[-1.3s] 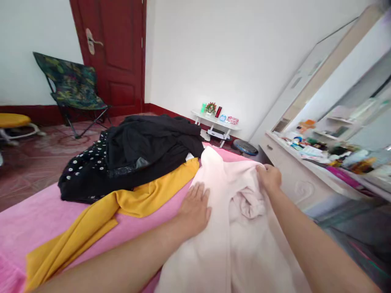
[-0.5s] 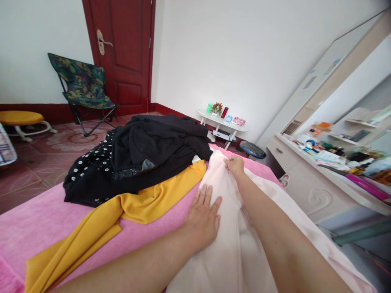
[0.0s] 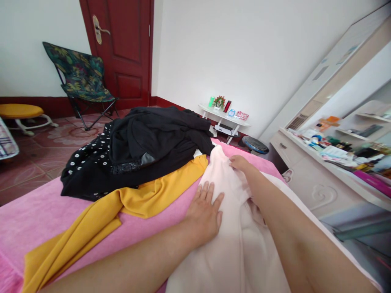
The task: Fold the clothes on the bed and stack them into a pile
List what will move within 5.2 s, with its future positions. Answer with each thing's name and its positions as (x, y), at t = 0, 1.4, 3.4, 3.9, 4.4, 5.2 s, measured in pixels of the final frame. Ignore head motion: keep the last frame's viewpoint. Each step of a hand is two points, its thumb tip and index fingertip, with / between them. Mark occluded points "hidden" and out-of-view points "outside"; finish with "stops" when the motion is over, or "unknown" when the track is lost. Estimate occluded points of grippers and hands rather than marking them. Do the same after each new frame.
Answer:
pale pink sweatshirt: (235, 224) outside outside outside outside (270, 271)
left hand: (224, 212)/(224, 194) (223, 258)/(227, 229) (224, 203)/(221, 187) (228, 224)/(228, 223) outside/(268, 265) (235, 238)/(234, 215)
right hand: (230, 163)/(230, 162) outside outside outside outside (282, 207)/(286, 206)

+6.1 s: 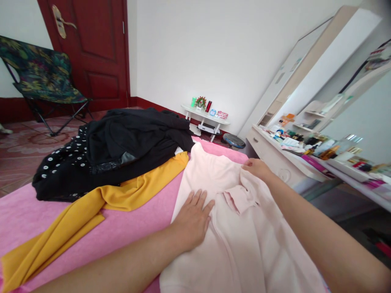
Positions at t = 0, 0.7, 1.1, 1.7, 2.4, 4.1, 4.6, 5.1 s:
pale pink sweatshirt: (232, 224) (224, 217) (228, 249) (243, 254) (243, 261) (244, 263) (239, 240) (241, 220)
left hand: (212, 217)/(215, 201) (213, 219)/(215, 200) (216, 239)/(213, 199) outside outside (192, 180)/(193, 170) (198, 189)/(201, 178) (211, 159)/(205, 148)
right hand: (242, 169)/(244, 170) (230, 166)/(231, 163) (226, 197)/(214, 185) outside/(213, 278) outside (214, 270)/(203, 238) outside (185, 239)/(180, 239)

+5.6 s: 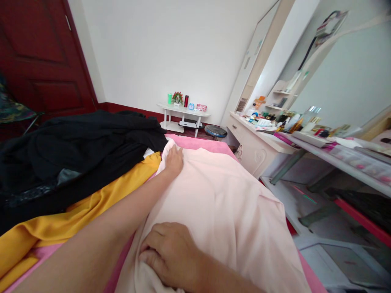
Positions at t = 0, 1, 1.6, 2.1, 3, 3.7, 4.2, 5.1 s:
pale pink sweatshirt: (217, 216) (207, 244) (192, 261) (195, 244) (196, 252) (179, 223) (182, 207) (179, 232)
left hand: (181, 156)/(183, 149) (177, 233)/(191, 219) (173, 233)/(185, 222) (163, 215)/(175, 192) (160, 117)/(168, 116) (133, 164)/(146, 154) (205, 203)/(210, 189) (203, 201)/(204, 186)
right hand: (139, 259)/(142, 251) (286, 253)/(304, 263) (262, 110)/(246, 103) (264, 260)/(262, 232) (261, 266)/(273, 272) (190, 212)/(192, 190) (208, 185)/(205, 195) (216, 193)/(213, 181)

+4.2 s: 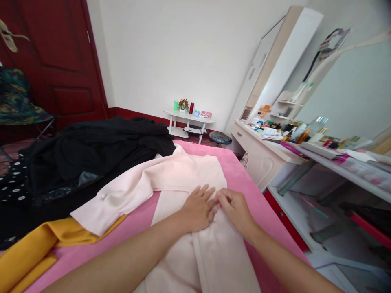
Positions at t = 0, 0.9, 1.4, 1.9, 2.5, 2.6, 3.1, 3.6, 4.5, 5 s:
pale pink sweatshirt: (192, 216) (188, 242) (193, 255) (191, 255) (186, 238) (184, 238) (192, 243) (200, 232) (197, 221) (194, 220)
left hand: (215, 213)/(220, 198) (213, 210)/(213, 194) (214, 214)/(214, 197) (219, 227)/(218, 205) (162, 230)/(172, 224) (131, 189)/(135, 179) (136, 173)/(137, 171) unknown
right hand: (218, 194)/(215, 204) (226, 203)/(222, 190) outside outside (204, 195)/(206, 183) (204, 194)/(206, 183) (209, 192)/(207, 187) (229, 186)/(225, 179) (209, 164)/(211, 156) (193, 159)/(192, 153)

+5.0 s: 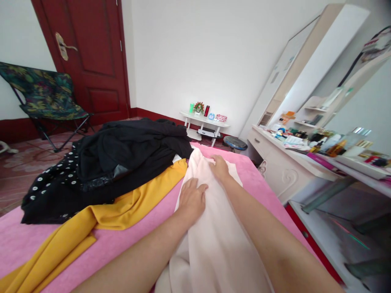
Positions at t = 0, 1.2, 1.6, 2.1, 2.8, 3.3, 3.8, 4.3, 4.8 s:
pale pink sweatshirt: (211, 224) (216, 248) (219, 273) (223, 286) outside (219, 196) (219, 203) (222, 201) (217, 200)
left hand: (203, 193)/(208, 187) (204, 195)/(209, 186) (211, 216)/(208, 193) outside/(183, 265) unknown
right hand: (211, 162)/(211, 156) (200, 175)/(202, 165) (217, 219)/(215, 198) outside outside (243, 174)/(242, 175) (247, 174)/(246, 168) (236, 166)/(235, 168) (228, 165)/(230, 167)

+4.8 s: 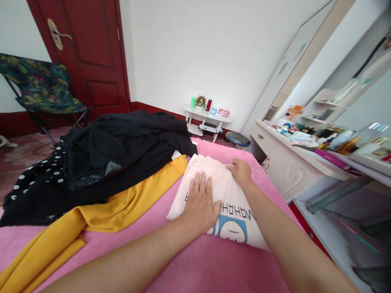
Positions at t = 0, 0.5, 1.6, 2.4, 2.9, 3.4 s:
pale pink sweatshirt: (219, 199) (215, 198) (221, 201) (218, 232) (219, 228) (213, 223)
left hand: (220, 202)/(211, 178) (221, 202)/(211, 180) (205, 180)/(191, 161) (175, 212)/(188, 212) (221, 190)/(223, 176) (217, 198)/(218, 183)
right hand: (230, 162)/(232, 164) (203, 162)/(201, 164) unknown

